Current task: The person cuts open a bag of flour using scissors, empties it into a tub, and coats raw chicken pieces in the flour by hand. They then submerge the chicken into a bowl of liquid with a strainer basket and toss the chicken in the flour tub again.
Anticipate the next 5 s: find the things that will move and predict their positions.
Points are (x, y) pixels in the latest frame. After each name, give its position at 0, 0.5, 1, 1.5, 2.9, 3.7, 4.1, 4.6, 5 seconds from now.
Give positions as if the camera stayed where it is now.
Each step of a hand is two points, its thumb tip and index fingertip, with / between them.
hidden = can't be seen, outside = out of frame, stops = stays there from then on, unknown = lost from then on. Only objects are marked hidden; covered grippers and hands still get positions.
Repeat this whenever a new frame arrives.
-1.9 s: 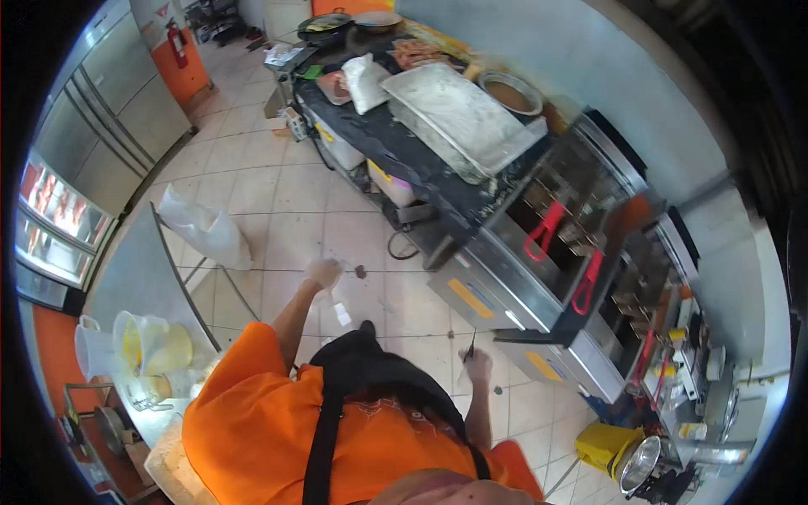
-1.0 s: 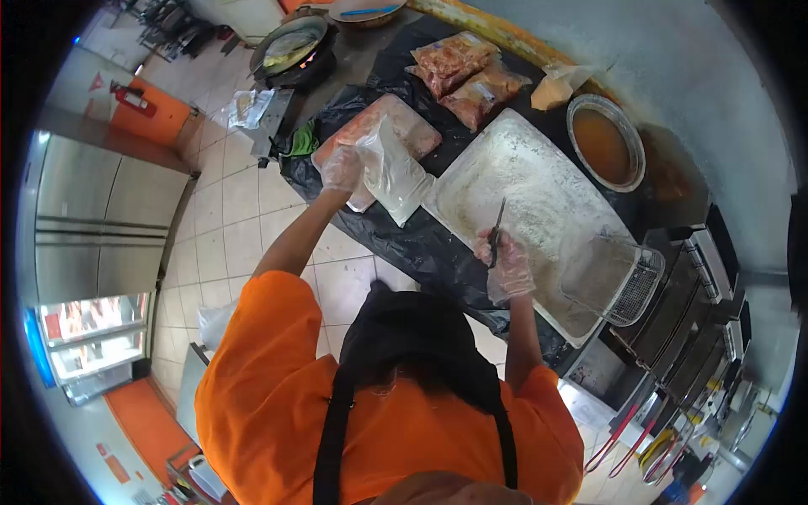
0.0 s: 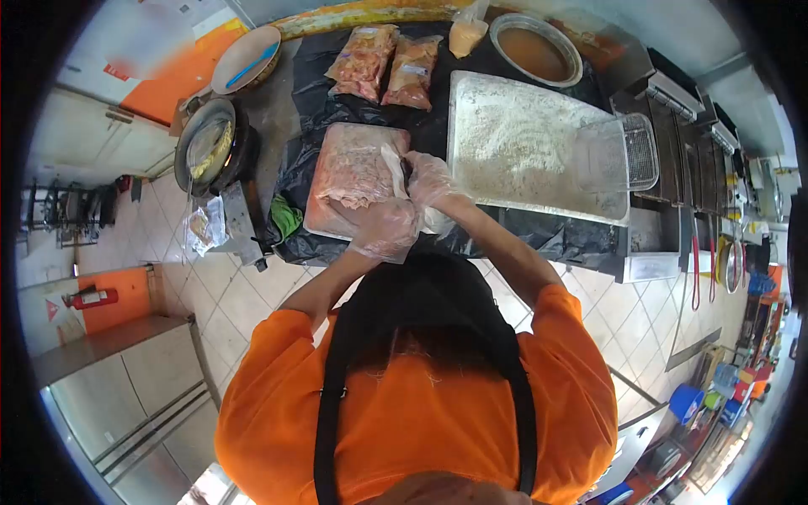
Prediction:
green-handled scissors: (407, 164) (409, 143) (492, 165) (470, 192) (476, 180) (446, 171) (439, 151) (421, 134) (520, 260)
plastic bag of flour: (414, 199) (400, 178) (415, 180) (423, 178) (429, 177) (417, 174) (425, 175) (428, 175) (416, 158)
small scrap of clear plastic: hidden hidden hidden hidden hidden hidden hidden (435, 101) (319, 129)
left hand: (407, 222)/(407, 217) (387, 144)/(382, 120) (424, 165)/(428, 160) (449, 163)/(448, 157) (472, 165)/(469, 160) (462, 155)/(463, 153) (454, 129)/(452, 124) (450, 100)/(451, 96) (314, 136)/(314, 131)
right hand: (413, 170)/(409, 163) (407, 148)/(404, 143) (481, 178)/(484, 165) (476, 208)/(478, 185) (483, 206)/(495, 189) (443, 194)/(464, 181) (430, 169)/(456, 158) (418, 162)/(441, 145) (505, 271)/(527, 261)

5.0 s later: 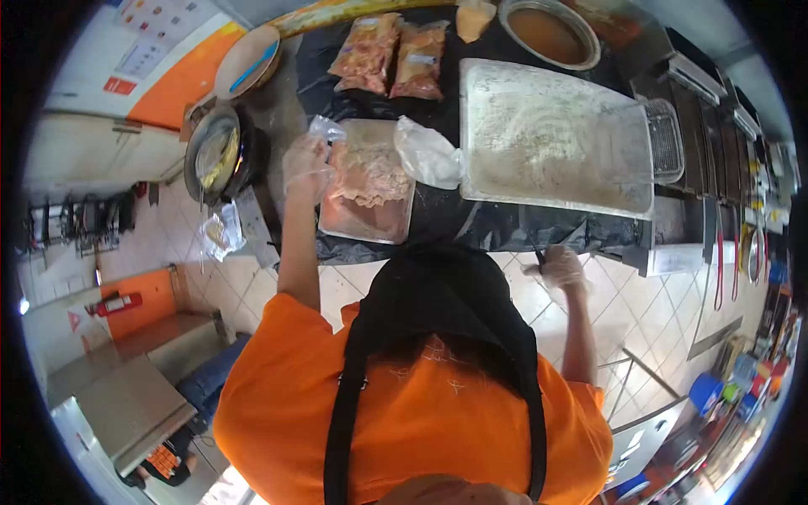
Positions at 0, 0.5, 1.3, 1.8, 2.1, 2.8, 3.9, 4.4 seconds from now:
green-handled scissors: (540, 259) (524, 245) (502, 228) stops
plastic bag of flour: (428, 154) (428, 154) (413, 123) (518, 92) (537, 85) (528, 65) (636, 82) (602, 74)
small scrap of clear plastic: (326, 129) (342, 100) stops
left hand: (319, 139)/(318, 134) (326, 170)/(330, 162) (390, 146)/(406, 125) (509, 98)/(494, 71) (505, 89)/(497, 80) (506, 76)/(494, 63) (612, 102)/(611, 89) (587, 74)/(569, 69)
right hand: (525, 270)/(548, 259) (465, 246)/(471, 234) (433, 93)/(443, 63) (569, 108)/(576, 102) (587, 82)/(589, 74) (588, 87)/(591, 81) (645, 107)/(642, 93) (615, 130)/(616, 126)

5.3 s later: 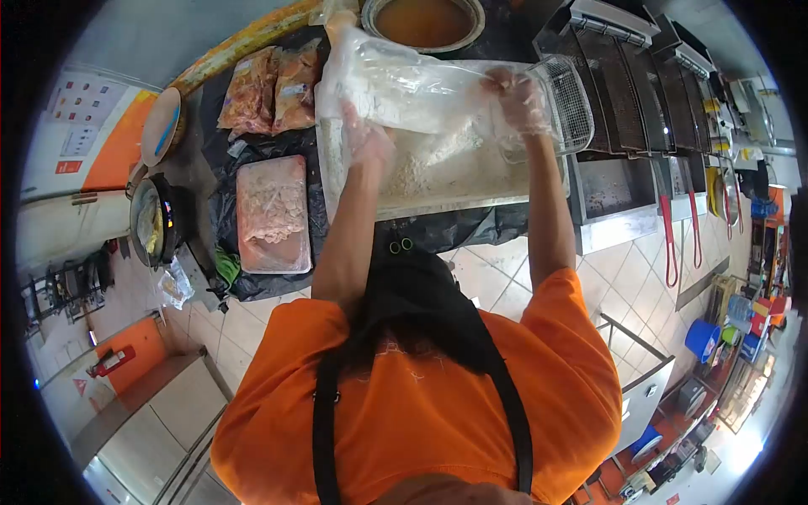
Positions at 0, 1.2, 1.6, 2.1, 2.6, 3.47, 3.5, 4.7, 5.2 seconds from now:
plastic bag of flour: (404, 86) (339, 28) (357, 26) (326, 49) stops
clear cling film: (273, 207) (273, 207) (273, 207) (278, 213) (277, 210) (282, 194) (283, 194) (274, 198) (276, 196)
handful of raw chicken pieces: hidden hidden hidden hidden hidden hidden hidden (292, 188) (392, 149)
left hand: (340, 99)/(365, 80) (260, 169)/(271, 150) (245, 253)/(240, 246) (246, 231)/(250, 206) (240, 236)/(239, 217) (267, 235)/(269, 228) (267, 235)/(268, 227) (240, 231)/(242, 225) (261, 221)/(261, 210)
right hand: (485, 83)/(487, 80) outside outside (298, 244)/(312, 243) (303, 239)/(313, 231) (271, 238)/(276, 214) (270, 234)/(275, 210) (282, 199)/(282, 192) (313, 191)/(316, 173)

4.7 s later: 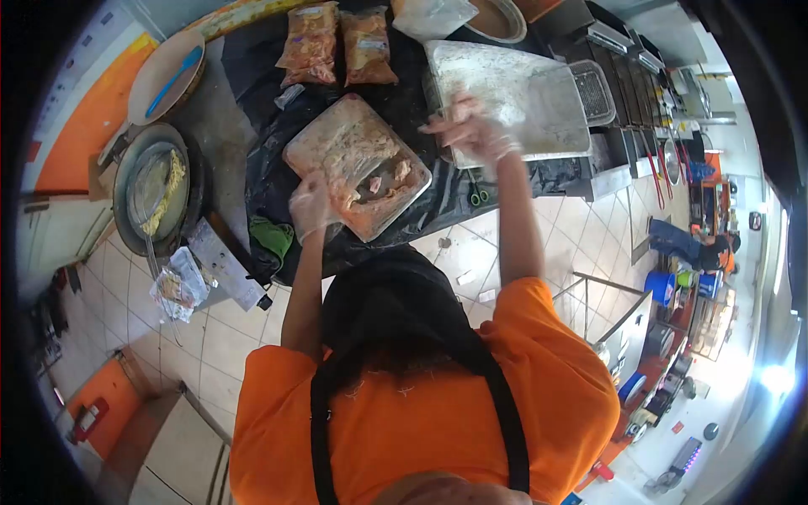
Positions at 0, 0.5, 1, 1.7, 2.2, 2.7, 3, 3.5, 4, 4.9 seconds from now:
handful of raw chicken pieces: (457, 119) (487, 112) stops
handful of raw chicken pieces: hidden hidden hidden hidden hidden hidden (364, 187) (413, 147) (470, 84) (470, 84)
left hand: (326, 180)/(324, 175) (358, 168)/(358, 155) (369, 171)/(366, 172) (330, 169)/(321, 154) (323, 168)/(310, 155) (329, 168)/(312, 159) (327, 169)/(307, 158) (330, 170)/(315, 156) (327, 167)/(309, 153) (320, 166)/(315, 165)
right hand: (453, 125)/(447, 121) (458, 128)/(456, 113) (374, 169)/(379, 156) (349, 175)/(342, 142) (368, 185)/(349, 164) (360, 194)/(367, 157) (356, 189)/(363, 166) (412, 132)/(410, 133) (447, 126)/(439, 115) (360, 196)/(345, 181)

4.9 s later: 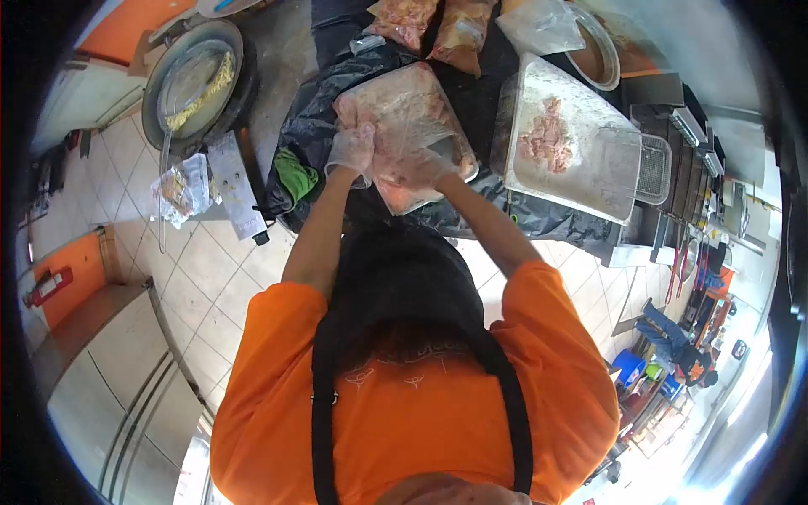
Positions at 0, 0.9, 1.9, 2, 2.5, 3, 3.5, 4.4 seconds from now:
right hand: (400, 172)/(390, 151) (442, 169)/(444, 156) (401, 177)/(397, 167) (406, 175)/(408, 166) (375, 174)/(383, 136) (383, 153)/(391, 128) (437, 151)/(434, 144) (400, 177)/(414, 164)

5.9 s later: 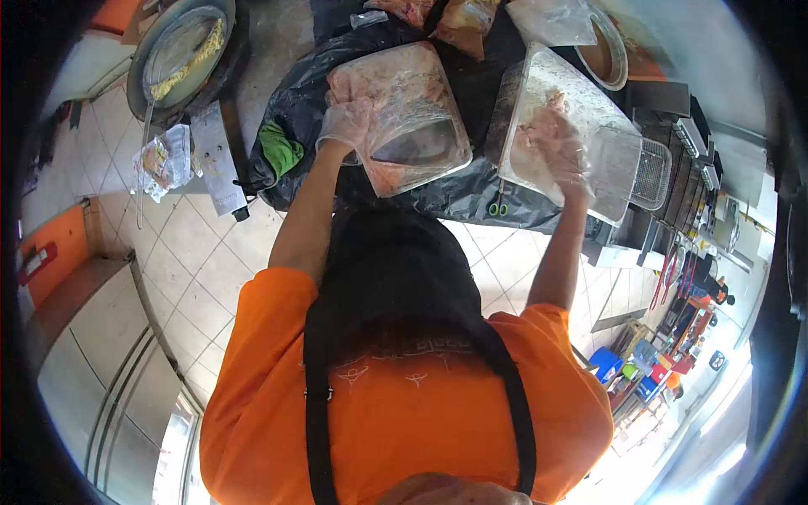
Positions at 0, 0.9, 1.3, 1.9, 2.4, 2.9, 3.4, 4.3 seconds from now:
left hand: (370, 105)/(365, 108) (367, 102)/(363, 83) (369, 101)/(364, 88) (370, 102)/(365, 80) (369, 103)/(365, 85) (370, 107)/(368, 94) (375, 105)/(367, 88) (372, 102)/(359, 83)
right hand: (533, 133)/(533, 118) (384, 186)/(391, 179) (406, 160)/(411, 151) (451, 149)/(453, 140) (424, 140)/(426, 137) (444, 149)/(448, 146) (400, 118)/(412, 96) (506, 159)/(503, 140)

